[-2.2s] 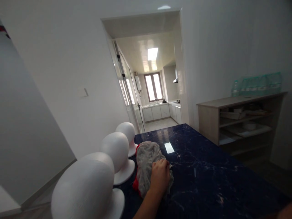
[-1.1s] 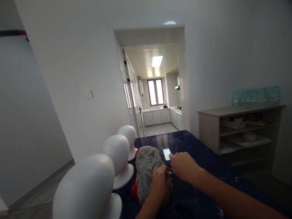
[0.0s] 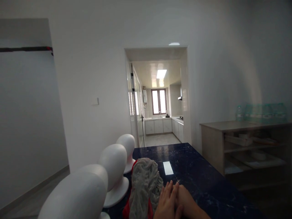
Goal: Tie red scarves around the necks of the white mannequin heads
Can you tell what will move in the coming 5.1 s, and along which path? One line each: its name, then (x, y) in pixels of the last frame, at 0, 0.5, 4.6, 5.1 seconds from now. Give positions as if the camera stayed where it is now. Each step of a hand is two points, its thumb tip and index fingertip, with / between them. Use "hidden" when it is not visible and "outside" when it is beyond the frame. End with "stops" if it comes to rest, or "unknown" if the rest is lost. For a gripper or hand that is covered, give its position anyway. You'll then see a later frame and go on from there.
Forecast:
white mannequin head: (78, 195) (78, 195) (181, 164) (175, 166)
left hand: (179, 208)/(177, 184) (181, 211)/(178, 186) (188, 186)/(177, 173) (179, 187)/(170, 171)
right hand: (169, 195)/(167, 195) (171, 195)/(170, 199) (198, 169)/(197, 175) unknown

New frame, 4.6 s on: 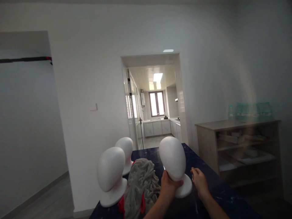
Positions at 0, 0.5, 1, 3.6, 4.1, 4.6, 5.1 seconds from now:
white mannequin head: (173, 162) (168, 164) stops
gray scarf: (142, 184) (142, 184) (142, 184) (137, 191) (134, 184) (129, 191) (128, 192)
left hand: (181, 183)/(172, 171) (174, 184)/(166, 170) (157, 198)/(153, 183) unknown

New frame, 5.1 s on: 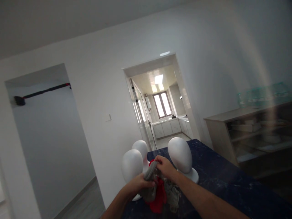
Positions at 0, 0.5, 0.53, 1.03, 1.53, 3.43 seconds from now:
gray scarf: (151, 181) (153, 166) (151, 164) (174, 146) (190, 133) (200, 167)
left hand: (155, 184)/(157, 180) (147, 142)/(146, 148) (145, 139)/(144, 145) (123, 130)/(123, 132) (143, 130)/(142, 135) (190, 187)/(185, 185)
right hand: (156, 165)/(155, 165) (150, 185)/(147, 181) (151, 183)/(148, 180) (193, 157)/(188, 156) (212, 136)/(216, 136) (197, 162)/(196, 164)

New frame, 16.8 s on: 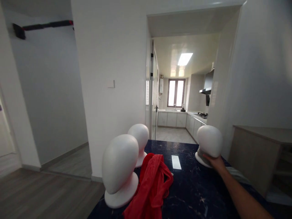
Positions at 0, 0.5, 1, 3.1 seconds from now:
gray scarf: (206, 159) (209, 158) (218, 165) (218, 165)
white mannequin head: (120, 168) (120, 168) (120, 168) (110, 165)
right hand: (204, 153)/(211, 149) (207, 163)/(215, 157) (211, 181)/(212, 183) (205, 190)/(204, 194)

